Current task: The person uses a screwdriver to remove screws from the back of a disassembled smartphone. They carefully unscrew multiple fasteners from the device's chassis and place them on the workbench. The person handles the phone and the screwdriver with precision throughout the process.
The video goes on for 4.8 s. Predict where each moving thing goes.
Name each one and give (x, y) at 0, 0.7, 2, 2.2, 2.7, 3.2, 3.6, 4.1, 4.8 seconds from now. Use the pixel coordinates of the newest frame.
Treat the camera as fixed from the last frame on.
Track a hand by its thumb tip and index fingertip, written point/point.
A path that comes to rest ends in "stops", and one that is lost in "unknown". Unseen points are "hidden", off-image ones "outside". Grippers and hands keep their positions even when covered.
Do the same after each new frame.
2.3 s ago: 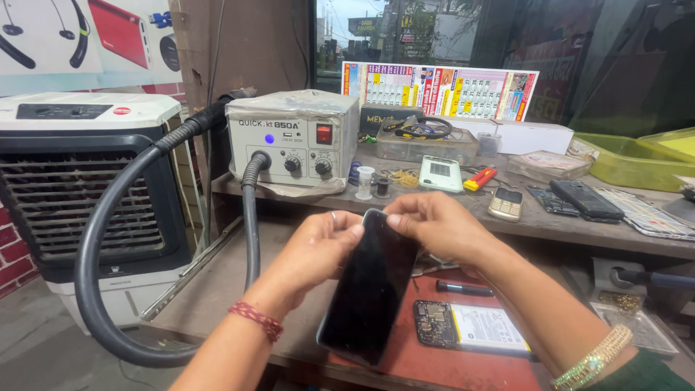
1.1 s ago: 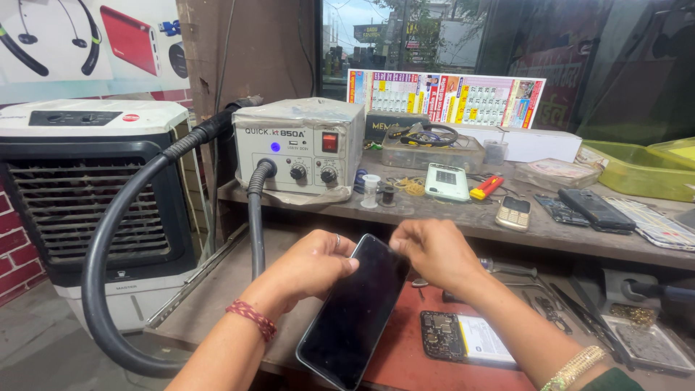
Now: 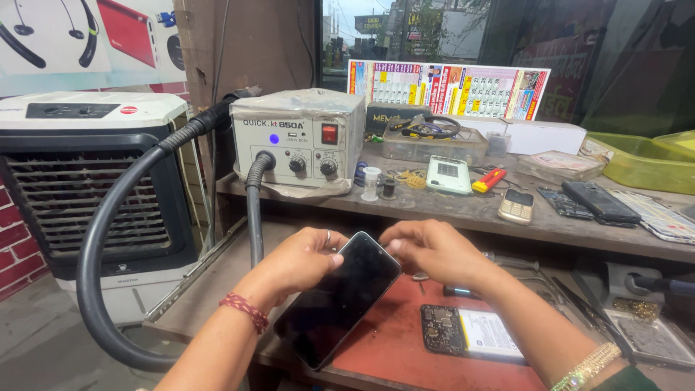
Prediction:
smartphone with black screen: (339, 301) (350, 290) (362, 224) (354, 246) (351, 280) (340, 295) (337, 302) (337, 303) (342, 304)
left hand: (344, 259)/(358, 251) (355, 251)/(365, 245) (336, 218)/(353, 210) (330, 232)/(340, 220) (335, 274)/(340, 247) (354, 314)/(323, 293) (353, 318)/(322, 295) (357, 310)/(326, 281) (414, 290)/(419, 266)
right hand: (395, 246)/(384, 247) (382, 247)/(375, 236) (426, 182)/(413, 179) (434, 184)/(421, 184) (393, 243)/(387, 243) (382, 263)/(371, 262) (376, 265)/(367, 262) (372, 264)/(366, 262) (488, 356)/(448, 297)

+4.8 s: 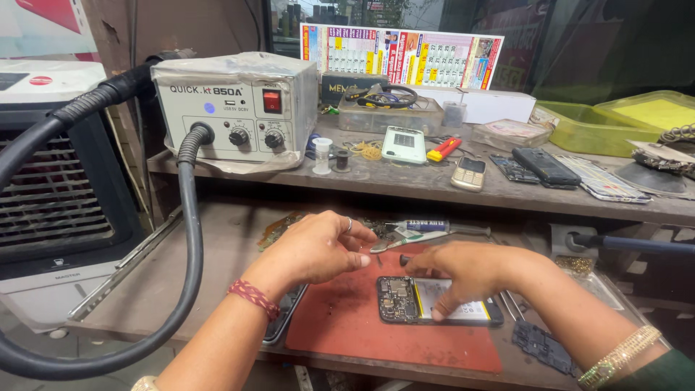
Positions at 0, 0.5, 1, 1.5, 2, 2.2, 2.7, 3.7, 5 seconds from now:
disassembled smartphone with exposed battery: (439, 301) (436, 298) (423, 299) stops
left hand: (366, 264)/(372, 238) (376, 271)/(383, 245) (374, 272)/(381, 252) (383, 305)/(390, 272) (393, 308)/(399, 274) (392, 308)/(400, 274) (389, 308)/(384, 280) (392, 235)/(400, 230) (381, 237)/(385, 231)
right hand: (441, 322)/(403, 267) (447, 326)/(400, 261) (430, 325)/(384, 263) (429, 329)/(395, 275) (436, 319)/(399, 272) (436, 318)/(400, 272) (433, 319)/(402, 272) (448, 249)/(432, 242) (430, 270)/(416, 269)

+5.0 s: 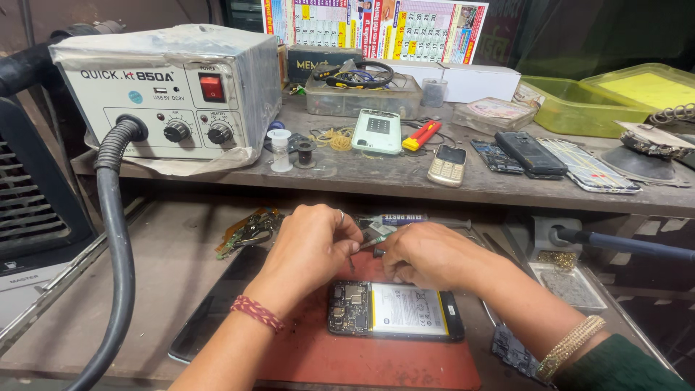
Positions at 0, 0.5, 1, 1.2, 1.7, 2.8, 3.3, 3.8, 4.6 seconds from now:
black and blue precision screwdriver: (382, 254) (382, 254) (407, 276) (405, 276) (408, 279) (459, 251) (470, 256) (474, 272) (470, 263)
left hand: (351, 245)/(356, 238) (366, 237)/(363, 240) (355, 240)/(351, 247) (358, 243)/(356, 247) (380, 257)/(377, 254) (427, 263)/(424, 274) (437, 275)/(442, 273) (418, 341)/(414, 283) (423, 343)/(428, 272)
right hand: (407, 277)/(392, 276) (369, 239)/(371, 232) (404, 278)/(386, 266) (405, 280)/(400, 270) (414, 288)/(406, 274) (439, 269)/(437, 255) (453, 268)/(453, 257) (460, 292)/(461, 278) (463, 285)/(457, 267)

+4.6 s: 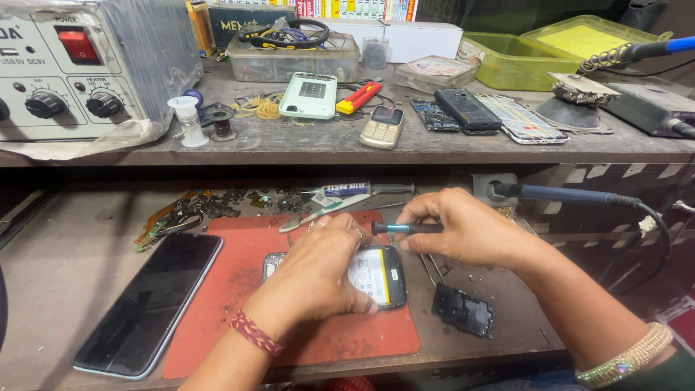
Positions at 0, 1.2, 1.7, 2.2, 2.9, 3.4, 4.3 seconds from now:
disassembled smartphone with exposed battery: (339, 279) (333, 287) (328, 297) stops
black and blue precision screwdriver: (409, 228) (398, 236) (394, 238) (394, 235) (421, 213) (413, 234) (411, 230)
left hand: (369, 315)/(373, 241) (366, 264)/(361, 253) (353, 253)/(354, 239) (351, 248)/(353, 237) (387, 255)/(386, 250) (368, 232)/(368, 234) (379, 256)/(377, 254)
right hand: (407, 251)/(402, 232) (394, 257)/(387, 245) (393, 258)/(386, 243) (395, 256)/(391, 245) (410, 208)/(401, 212) (398, 227)/(397, 232) (392, 217)/(393, 225)

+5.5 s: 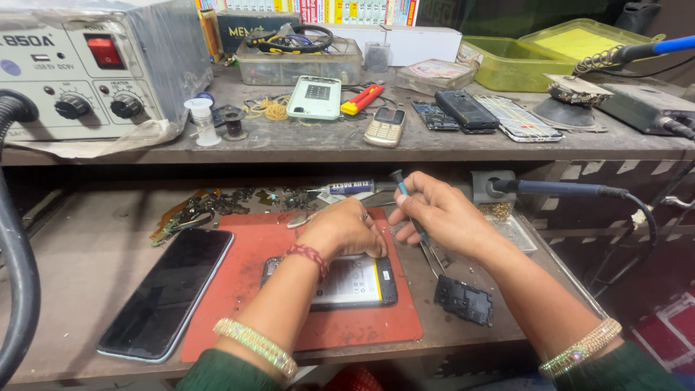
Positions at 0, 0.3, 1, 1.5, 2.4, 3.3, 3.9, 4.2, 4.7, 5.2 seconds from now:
black and blue precision screwdriver: (413, 211) (410, 209) (401, 199) (386, 203) (386, 210) (393, 205) (395, 204) (391, 204) (388, 205) (384, 206)
left hand: (378, 258)/(369, 247) (380, 256)/(364, 238) (377, 252)/(377, 248) (364, 267)/(375, 248) (370, 266)/(376, 250) (375, 236)/(373, 228) (391, 238)/(382, 224) (388, 237)/(380, 226) (387, 237)/(371, 206) (385, 229)/(374, 200)
right hand: (402, 198)/(397, 201) (397, 196)/(394, 198) (388, 193)/(383, 189) (380, 198)/(379, 193) (377, 206)/(381, 203) (378, 201)/(392, 199) (381, 204)/(392, 201) (385, 204)/(382, 205) (386, 212)/(382, 207) (387, 208)/(380, 197)

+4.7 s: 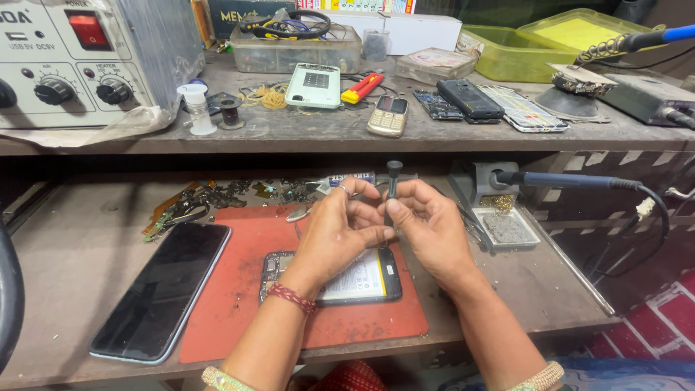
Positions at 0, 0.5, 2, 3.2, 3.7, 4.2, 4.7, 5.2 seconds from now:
left hand: (390, 232)/(374, 199) (389, 223)/(377, 193) (393, 226)/(373, 181) (389, 222)/(373, 169) (389, 223)/(374, 174) (382, 225)/(376, 170) (383, 226)/(376, 174) (392, 230)/(370, 171)
right hand: (389, 205)/(385, 200) (391, 202)/(383, 190) (384, 207)/(382, 197) (393, 207)/(387, 194) (384, 210)/(386, 197) (388, 212)/(385, 198) (382, 214)/(379, 198) (377, 218)/(385, 203)

